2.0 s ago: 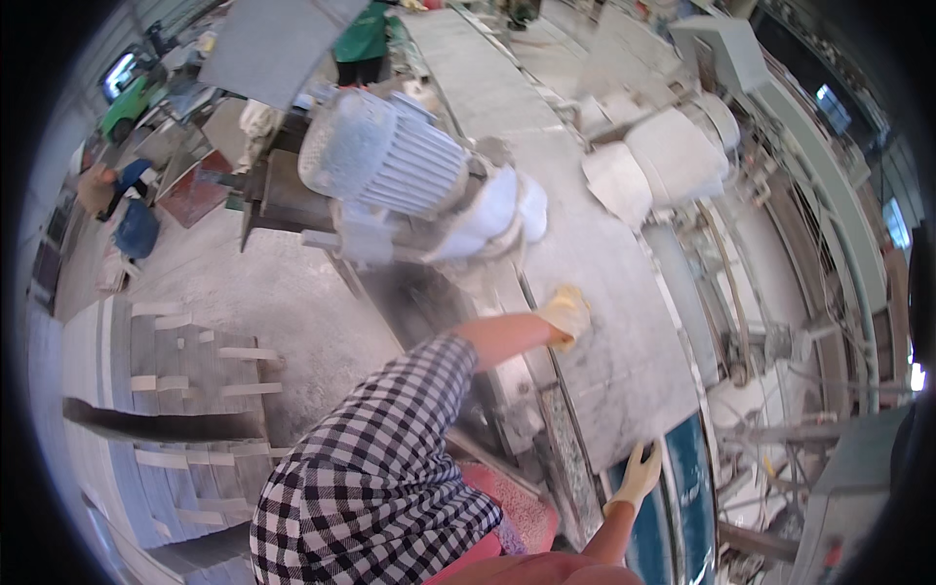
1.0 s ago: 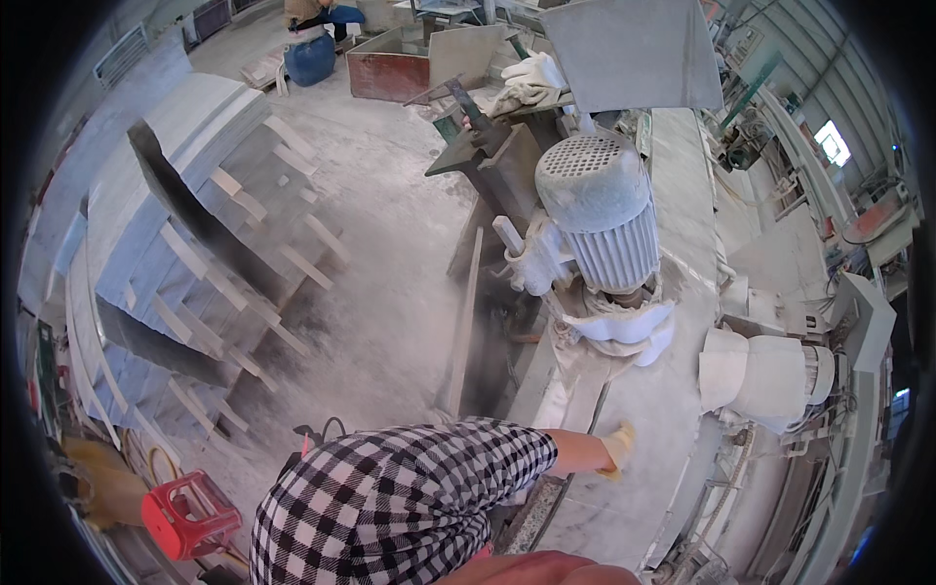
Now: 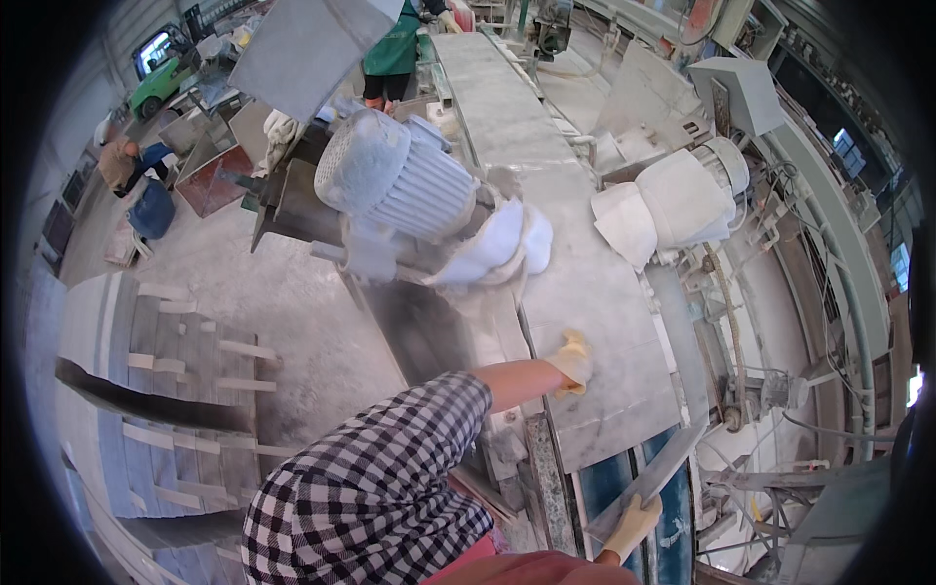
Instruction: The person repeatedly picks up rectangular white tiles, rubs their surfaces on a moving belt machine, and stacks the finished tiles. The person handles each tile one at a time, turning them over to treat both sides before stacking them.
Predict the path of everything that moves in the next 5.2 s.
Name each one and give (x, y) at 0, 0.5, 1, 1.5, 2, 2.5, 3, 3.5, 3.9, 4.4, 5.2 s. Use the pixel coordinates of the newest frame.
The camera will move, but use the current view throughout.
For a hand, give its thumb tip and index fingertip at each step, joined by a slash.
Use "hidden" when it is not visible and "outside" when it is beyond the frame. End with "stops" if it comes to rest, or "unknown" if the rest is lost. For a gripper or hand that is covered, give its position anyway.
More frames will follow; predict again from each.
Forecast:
rectangular white marble tile: (646, 480) (678, 465) (694, 448) (689, 458) (690, 456) (664, 481) (663, 471) (668, 467) (676, 465) (669, 436) (659, 439)
rectangular white marble tile: (622, 431) (622, 431) (622, 431) (622, 431) (622, 431) (622, 431) (631, 419) (640, 420) (645, 409) (653, 429) hidden
left hand: (552, 387)/(563, 377) (578, 381)/(579, 372) (590, 378)/(585, 362) (591, 384)/(587, 366) (593, 383)/(588, 366) (579, 383)/(588, 370) (625, 427)/(642, 397) (639, 436)/(663, 401) (655, 410)/(668, 394) (667, 421)/(671, 413) (643, 377)/(650, 365)
right hand: (636, 494)/(651, 489) (652, 493)/(672, 488) (657, 518)/(672, 515) (655, 518)/(670, 516) (653, 510)/(670, 507) (653, 496)/(669, 491) (644, 491)/(658, 483) (641, 488)/(655, 483) (651, 491)/(660, 484) (645, 445)/(658, 444) (623, 470)/(659, 460)

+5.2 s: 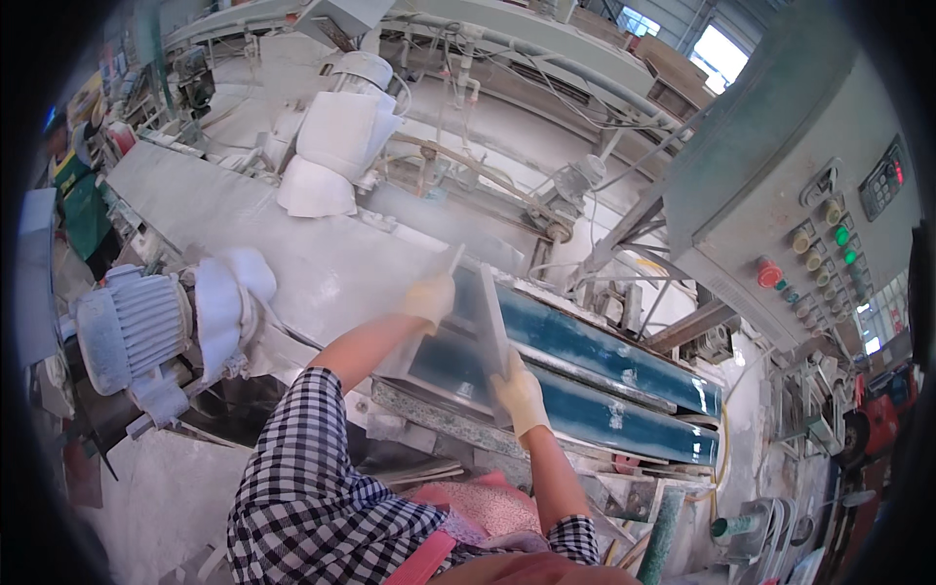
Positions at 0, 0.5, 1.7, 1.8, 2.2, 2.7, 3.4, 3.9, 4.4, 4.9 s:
rectangular white marble tile: (493, 333) (498, 310) (500, 323) (499, 323) (501, 313) (498, 322) (503, 329) (503, 317) (505, 339) (459, 363)
rectangular white marble tile: (429, 307) (480, 320) hidden hidden hidden hidden hidden hidden hidden hidden
rectangular white marble tile: hidden (396, 303) (409, 292) (403, 288) (471, 328) hidden hidden hidden hidden hidden
rectangular white marble tile: hidden hidden hidden hidden (361, 292) (368, 279) (362, 272) (484, 328) hidden hidden
left hand: (440, 307)/(438, 295) (487, 305)/(486, 306) (431, 312)/(420, 276) (424, 294)/(422, 273) (481, 303)/(485, 297) (393, 295)/(376, 256) (392, 273)/(388, 259) (495, 323)/(498, 311) (505, 314)/(506, 308) (449, 343)/(450, 311)
right hand: (492, 376)/(510, 344) (498, 338)/(515, 320) (510, 342)/(526, 327) (510, 340)/(527, 326) (495, 345)/(526, 331) (505, 351)/(532, 335) (511, 342)/(533, 330) (501, 351)/(534, 323) (508, 372)/(534, 334) (520, 407)/(531, 356)

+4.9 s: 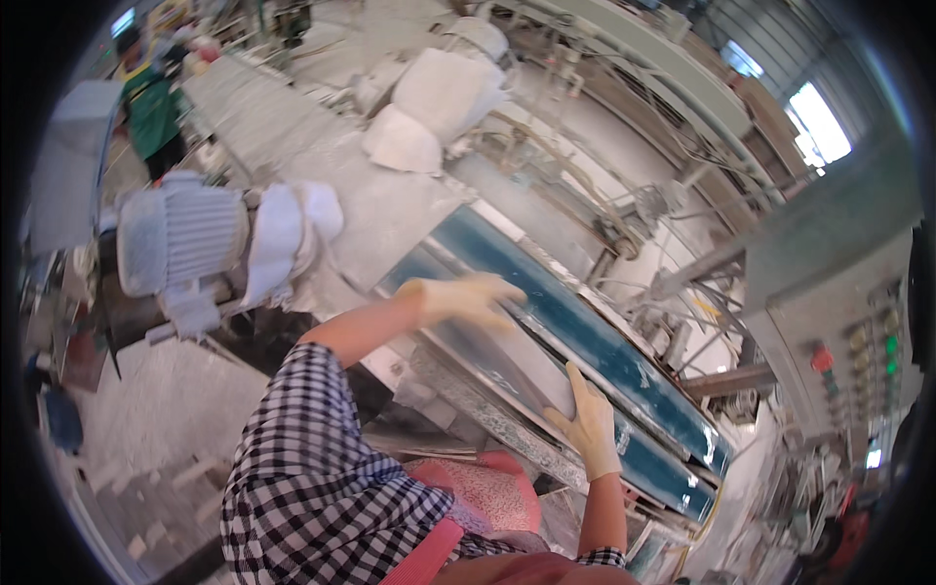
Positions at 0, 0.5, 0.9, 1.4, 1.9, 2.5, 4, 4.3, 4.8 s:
rectangular white marble tile: (509, 358) (531, 378) (522, 371) (527, 358) (504, 552) outside outside outside hidden
left hand: (506, 337)/(515, 304) (486, 337)/(497, 307) (468, 342)/(488, 319) (459, 331)/(471, 293) (484, 510)/(499, 490) outside outside outside unknown
right hand: (554, 418)/(580, 371) (559, 430)/(593, 410) (545, 424)/(573, 403) (549, 415)/(577, 403) outside/(513, 583) outside outside unknown

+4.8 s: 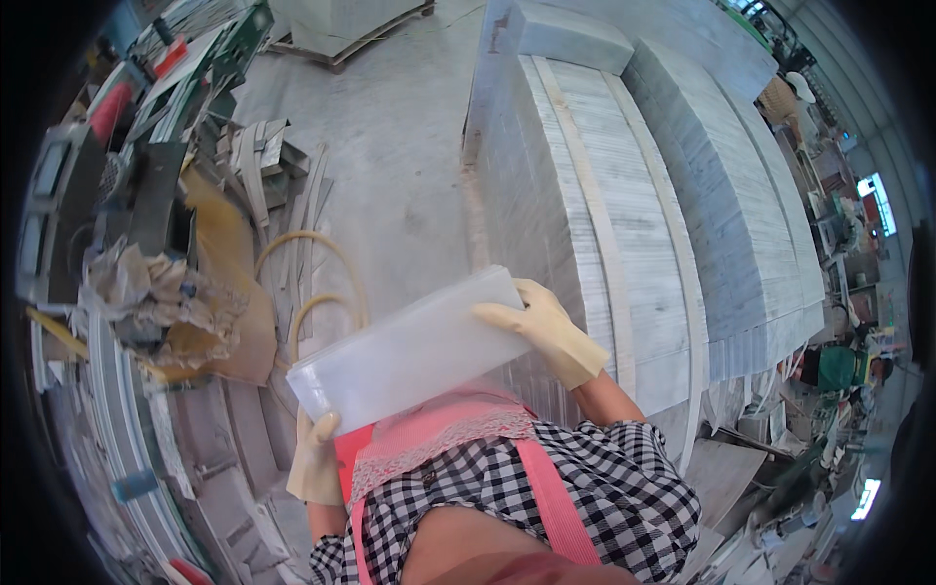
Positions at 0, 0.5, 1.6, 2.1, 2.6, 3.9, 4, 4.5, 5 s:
rectangular white marble tile: (409, 351) (445, 182) (582, 83) (576, 86) (585, 97) hidden hidden hidden hidden
left hand: (333, 415)/(323, 375) (355, 190)/(370, 177) (536, 78)/(525, 65) (538, 81)/(515, 75) (545, 97)/(516, 72) (492, 129)/(491, 133) (493, 133)/(493, 139) (476, 145)/(476, 156) (459, 148)/(455, 159)
right hand: (478, 312)/(479, 300) (528, 169)/(533, 175) (631, 106)/(642, 88) (635, 92)/(637, 102) (654, 81)/(647, 98) (692, 31)/(703, 34) (666, 23)/(681, 20) (610, 83)/(633, 77) (603, 79)/(627, 70)

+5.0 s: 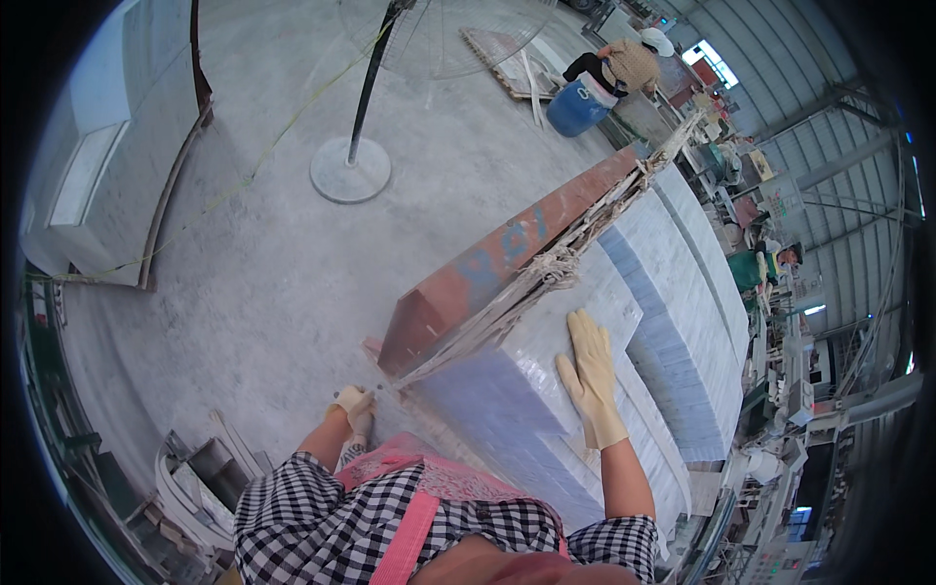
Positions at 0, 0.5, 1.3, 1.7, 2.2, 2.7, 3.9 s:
left hand: (374, 393)/(374, 399) (381, 395)/(375, 410) (370, 400)/(364, 402) (367, 390)/(362, 388) (381, 391)/(374, 387) (486, 463)/(482, 461) (655, 561)/(666, 557)

